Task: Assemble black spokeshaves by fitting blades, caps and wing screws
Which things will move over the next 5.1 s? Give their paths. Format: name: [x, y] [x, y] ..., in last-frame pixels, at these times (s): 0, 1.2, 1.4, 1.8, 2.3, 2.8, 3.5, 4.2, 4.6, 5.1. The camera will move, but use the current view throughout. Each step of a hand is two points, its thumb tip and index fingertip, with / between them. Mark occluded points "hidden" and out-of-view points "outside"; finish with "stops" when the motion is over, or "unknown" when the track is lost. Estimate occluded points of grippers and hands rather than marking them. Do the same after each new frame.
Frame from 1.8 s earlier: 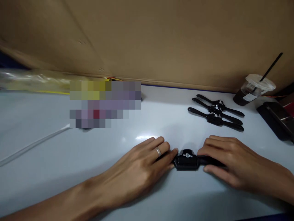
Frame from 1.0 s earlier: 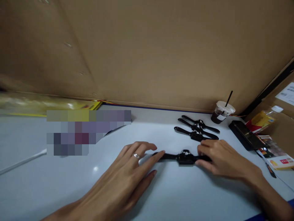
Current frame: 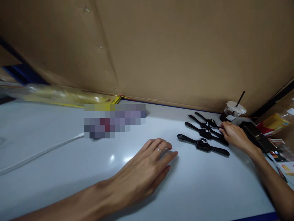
black spokeshave: [212, 123] [181, 159] [181, 164] [183, 166] [181, 170] [183, 177] [182, 181] [179, 176] [179, 176] [179, 180]
black spokeshave cap with blade and screw: hidden [183, 155] [182, 161] [184, 162] [182, 167] [186, 174] [184, 177] [181, 172] [181, 172] [180, 177]
left hand: [167, 161]/[179, 156] [169, 162]/[181, 150] [170, 162]/[178, 152] [174, 176]/[176, 160] [175, 176]/[174, 166] [175, 175]/[179, 167] [176, 178]/[181, 167] [179, 186]/[175, 171] [179, 188]/[176, 171] [178, 190]/[177, 172]
right hand: [221, 129]/[221, 130] [202, 161]/[192, 156] [206, 164]/[192, 160] [201, 168]/[192, 161] [190, 166]/[182, 161] [188, 175]/[183, 172] [186, 178]/[186, 178] [186, 173]/[183, 173] [188, 172]/[184, 180] [191, 174]/[181, 179]

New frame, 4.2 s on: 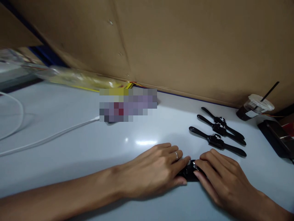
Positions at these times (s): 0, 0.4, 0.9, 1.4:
right hand: [199, 169]/[195, 169] [200, 168]/[195, 175] [204, 171]/[192, 174] [207, 171]/[191, 174]

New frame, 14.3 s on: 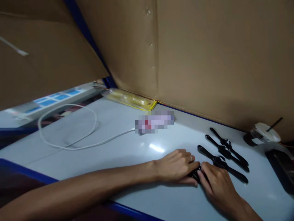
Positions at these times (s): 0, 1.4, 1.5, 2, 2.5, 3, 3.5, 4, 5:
left hand: [201, 186]/[195, 168] [196, 177]/[192, 169] [195, 177]/[191, 169] [197, 179]/[191, 168] stops
right hand: [198, 169]/[200, 175] [208, 170]/[202, 152] [209, 169]/[204, 152] [210, 173]/[206, 150] [208, 171]/[201, 167] [204, 175]/[196, 170] [204, 171]/[200, 168] [203, 174]/[202, 176] [202, 172]/[199, 168]

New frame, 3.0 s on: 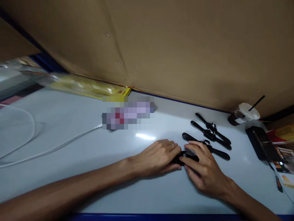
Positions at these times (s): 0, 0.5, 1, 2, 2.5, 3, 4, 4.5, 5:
black spokeshave cap with blade and screw: [183, 155] [184, 157] [184, 156] [181, 157] [183, 157] [181, 153] [171, 123] stops
plastic cup of dark drink with straw: [243, 114] [243, 114] [243, 114] [243, 114] [243, 114] [243, 114] [240, 116] [246, 121] [227, 179]
left hand: [183, 166]/[176, 158] [183, 166]/[176, 158] [183, 166]/[176, 157] [183, 166]/[176, 158] [182, 165]/[177, 158] [177, 154]/[175, 151] [171, 126]/[169, 120] [171, 127]/[170, 120] [166, 124]/[164, 126]
right hand: [189, 163]/[181, 159] [189, 159]/[185, 156] [187, 163]/[187, 164] [187, 161]/[184, 156] [188, 160]/[186, 152] [189, 158]/[184, 149] [241, 109]/[248, 106] [244, 120]/[266, 96] [218, 187]/[225, 163]

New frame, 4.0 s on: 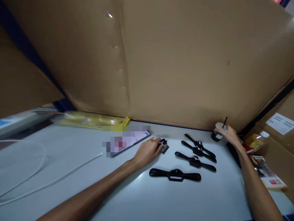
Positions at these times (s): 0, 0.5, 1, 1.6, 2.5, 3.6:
plastic cup of dark drink with straw: [219, 132] [216, 134] [205, 175] [210, 173] [213, 169] [220, 132]
left hand: [164, 148]/[162, 142] [164, 149]/[163, 142] [160, 146]/[157, 149] [160, 147]/[157, 149] [160, 147]/[157, 150] [163, 149]/[167, 147]
right hand: [218, 126]/[223, 124] [214, 134]/[223, 117] [200, 182]/[200, 161] [219, 190]/[208, 161] [207, 180]/[205, 149] [205, 139]/[207, 147]

